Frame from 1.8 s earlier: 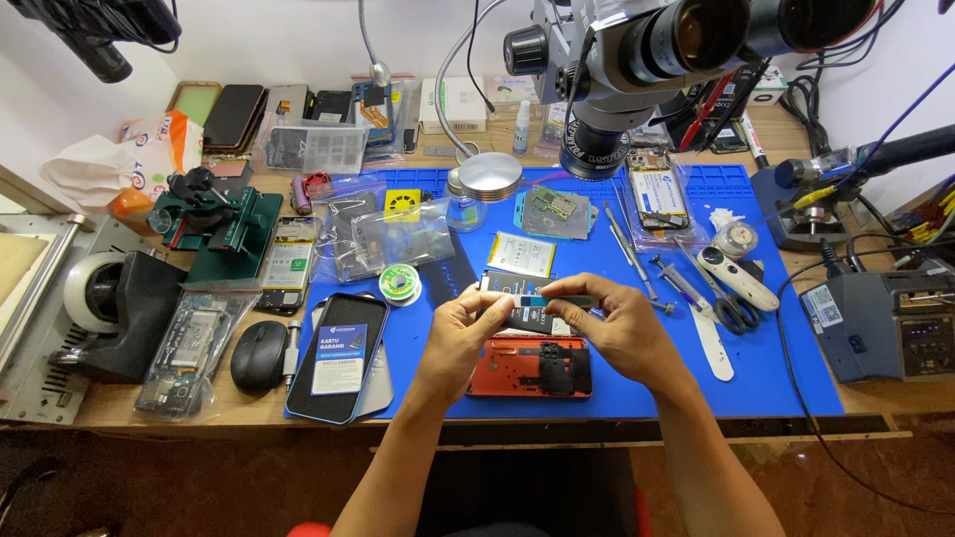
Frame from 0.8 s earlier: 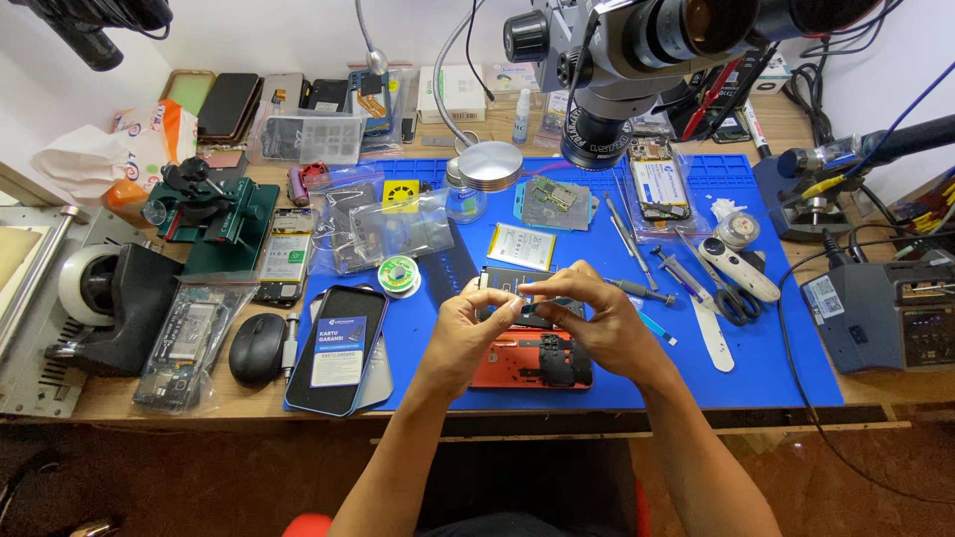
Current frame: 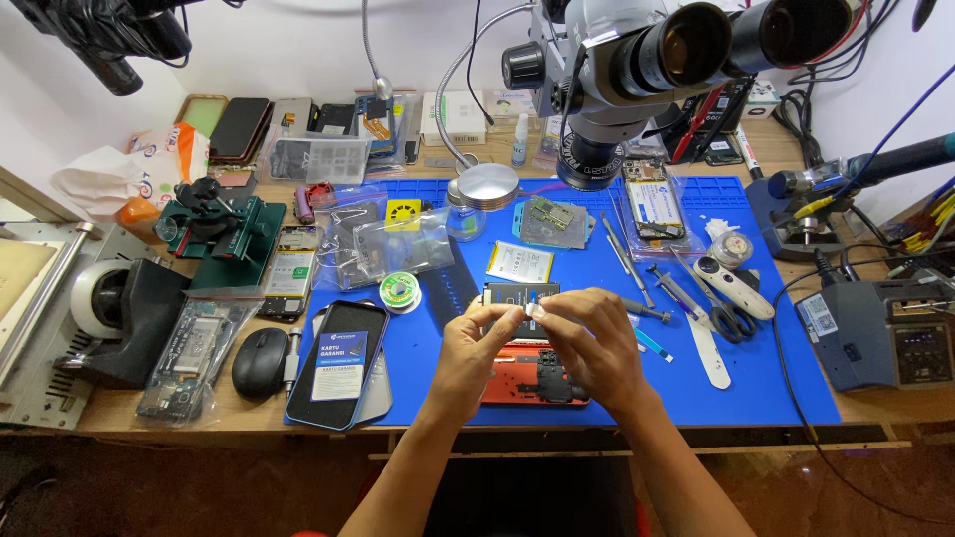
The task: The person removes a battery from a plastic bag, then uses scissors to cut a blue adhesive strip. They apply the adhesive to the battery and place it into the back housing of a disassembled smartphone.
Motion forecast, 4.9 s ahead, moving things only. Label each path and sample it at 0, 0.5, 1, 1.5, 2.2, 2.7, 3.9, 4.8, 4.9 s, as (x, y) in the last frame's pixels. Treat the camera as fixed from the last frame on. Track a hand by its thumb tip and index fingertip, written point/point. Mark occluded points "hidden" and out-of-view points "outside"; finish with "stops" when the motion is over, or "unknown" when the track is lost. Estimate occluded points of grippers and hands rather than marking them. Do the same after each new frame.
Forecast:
black phone battery: (518, 306) (518, 306) (518, 306) (518, 306) (518, 306) (518, 306) (536, 277) (471, 300) (463, 301)
blue adhesive strip: (534, 309) (531, 315) (546, 297) (542, 296) (536, 302) (555, 297) (557, 296) (562, 319) (558, 318)
left hand: (521, 307)/(533, 310) (518, 311)/(527, 313) (520, 313)/(527, 312) (515, 314)/(522, 313) (506, 315)/(517, 321) (495, 312)/(495, 275) (433, 270)/(456, 283) (480, 314)/(472, 279) (447, 295)/(470, 289)
right hand: (544, 320)/(535, 319) (544, 323)/(531, 318) (530, 326)/(535, 306) (541, 313)/(545, 316) (529, 323)/(525, 305) (560, 303)/(551, 296) (564, 298)/(557, 298) (564, 316)/(558, 323) (564, 315)/(555, 322)

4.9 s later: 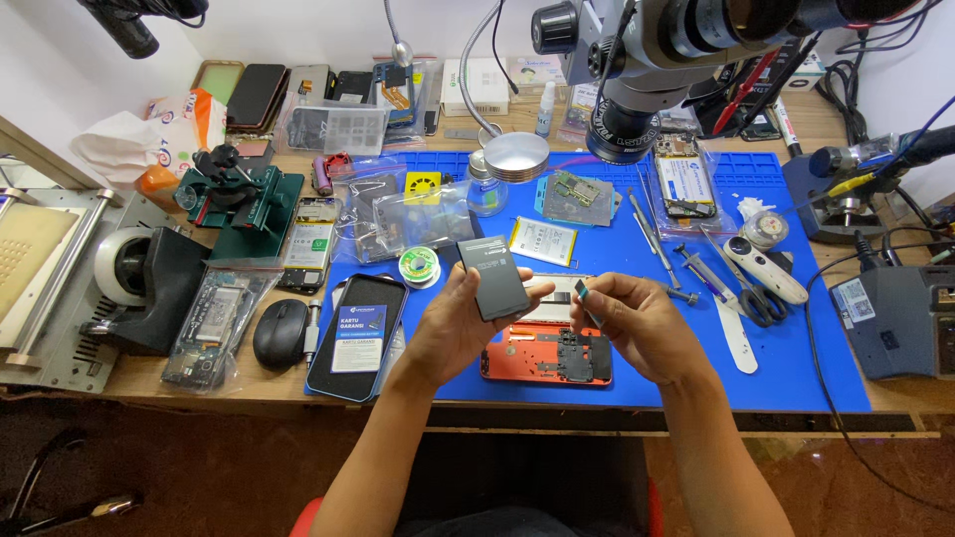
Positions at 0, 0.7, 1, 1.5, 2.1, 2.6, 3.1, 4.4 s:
black phone battery: (494, 277) (506, 287) (525, 296) (528, 295) (533, 295) (535, 296) (529, 296) (548, 327)
blue adhesive strip: (583, 297) (575, 299) (570, 321) (560, 321) (560, 321) (561, 321) (575, 318) (533, 270)
left hand: (471, 270)/(493, 266) (529, 323)/(516, 283) (534, 330)/(537, 295) (527, 326)/(542, 303) (528, 325)/(554, 307) (530, 326)/(559, 311) (530, 331)/(547, 312) (531, 314)/(525, 283)
right hand: (590, 295)/(580, 301) (586, 296)/(575, 305) (581, 316)/(586, 326) (566, 318)/(574, 325) (566, 317)/(572, 324) (564, 319)/(572, 328) (586, 302)/(570, 315) (556, 292)/(552, 308)

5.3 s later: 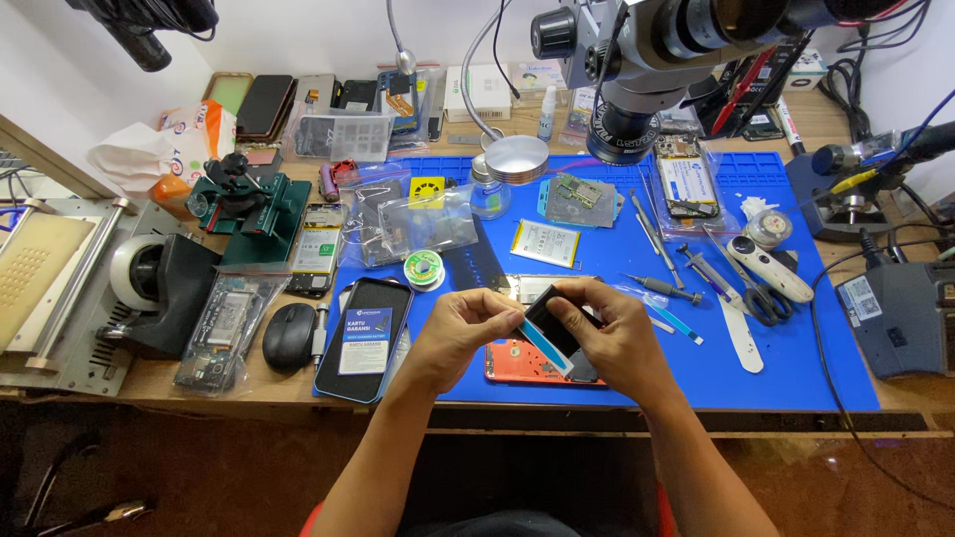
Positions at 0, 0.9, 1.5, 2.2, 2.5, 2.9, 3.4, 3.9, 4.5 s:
black phone battery: (558, 325) (538, 293) (529, 284) (522, 284) (523, 280) (518, 273) (511, 273) (535, 282) (533, 282)
blue adhesive strip: (545, 345) (511, 303) (520, 303) (517, 302) (515, 299) (513, 295) (506, 289) (516, 300) (515, 297)
left hand: (522, 314)/(515, 321) (494, 296)/(500, 303) (489, 294)/(487, 300) (494, 297)/(488, 278) (491, 294)/(493, 277) (484, 295)/(486, 277) (483, 290)/(479, 272) (503, 299)/(505, 277) (495, 290)/(494, 288)
right hand: (553, 302)/(543, 295) (532, 272)/(536, 243) (515, 299)/(561, 227) (518, 300)/(562, 227) (516, 300)/(547, 231) (526, 294)/(555, 233) (642, 267)/(664, 240) (527, 291)/(541, 277) (531, 296)/(539, 299)

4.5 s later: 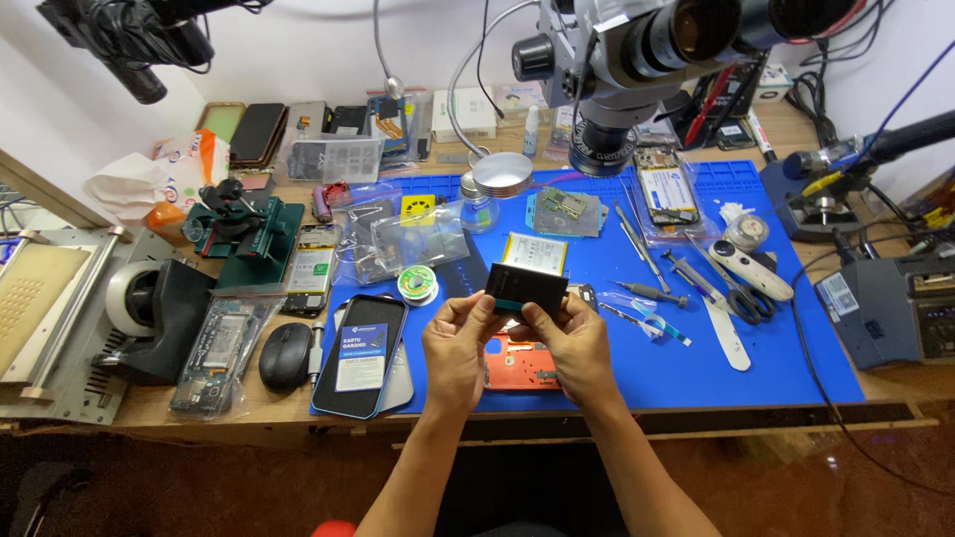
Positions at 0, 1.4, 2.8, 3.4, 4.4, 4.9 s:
black phone battery: (525, 289) (411, 311) (444, 333) (445, 332) (481, 311) (485, 298)
blue adhesive strip: (509, 304) (395, 306) (457, 312) (460, 313) (469, 308) (476, 307)
blue adhesive strip: (667, 328) hidden (670, 351) (667, 367) (573, 313) (528, 277)
left hand: (489, 298)/(487, 296) (380, 304)/(397, 288) (466, 331)/(440, 307) (467, 334)/(446, 312) (517, 310)/(503, 266) (527, 296)/(513, 266)
right hand: (524, 302)/(532, 305) (657, 272)/(652, 267) (675, 363)/(682, 357) (673, 412)/(676, 393) (600, 313)/(592, 275) (531, 284)/(530, 282)

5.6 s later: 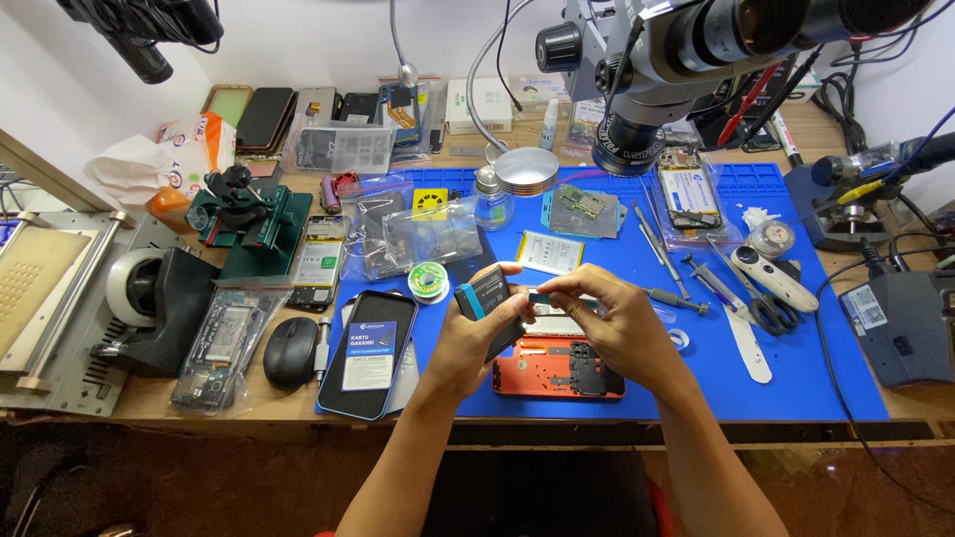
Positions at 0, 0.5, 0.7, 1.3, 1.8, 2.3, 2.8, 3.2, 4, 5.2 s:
black phone battery: (491, 307) (490, 313) (478, 308) (475, 301) (492, 315) (497, 318) (490, 310) (497, 310) (512, 320) (500, 315)
blue adhesive strip: (473, 301) (471, 300) (455, 296) (477, 280) (484, 299) (484, 311) (481, 320) (491, 313) (509, 329) (491, 326)
blue adhesive strip: (542, 298) (535, 298) (551, 283) (627, 268) (574, 301) (544, 309) (532, 307) (537, 311) (554, 312) (554, 314)
left hand: (524, 298)/(522, 269) (519, 301)/(519, 267) (502, 292)/(502, 259) (508, 313)/(472, 248) (519, 303)/(522, 275) (530, 315)/(528, 276) stops
right hand: (550, 296)/(541, 291) (543, 301)/(535, 287) (562, 286)/(554, 278) (643, 272)/(634, 268) (583, 299)/(577, 292) (555, 303)/(554, 292) (540, 321)/(533, 303) (547, 320)/(536, 303) (566, 311)/(551, 305) (557, 324)/(557, 306)

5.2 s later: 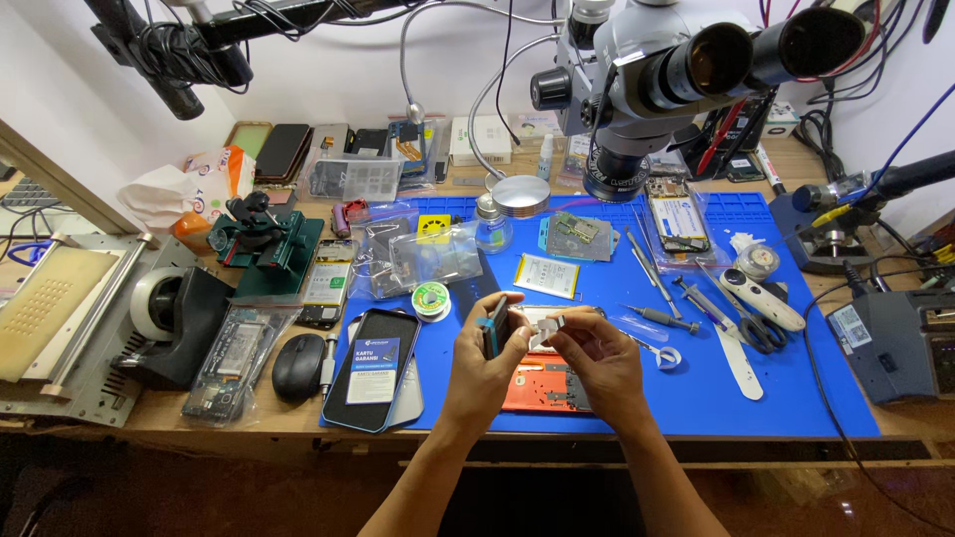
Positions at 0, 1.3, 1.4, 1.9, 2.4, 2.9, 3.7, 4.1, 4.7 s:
black phone battery: (498, 327) (505, 335) (496, 336) (485, 329) (510, 337) (523, 345) (530, 351) stops
blue adhesive strip: (489, 337) (489, 325) (477, 320) (470, 322) hidden hidden hidden hidden hidden
blue adhesive strip: (549, 327) (575, 329) (586, 329) (596, 319) (574, 322) (574, 328) stops
left hand: (527, 327)/(523, 296) (527, 334)/(508, 295) (513, 325)/(524, 315) (459, 312)/(497, 302) (526, 368)/(518, 311) (530, 373)/(536, 317) (534, 374)/(549, 325) stops
right hand: (553, 337)/(553, 321) (580, 321)/(583, 323) (591, 319)/(598, 319) (600, 307)/(594, 302) (584, 320)/(578, 314) (565, 328)/(562, 322) stops

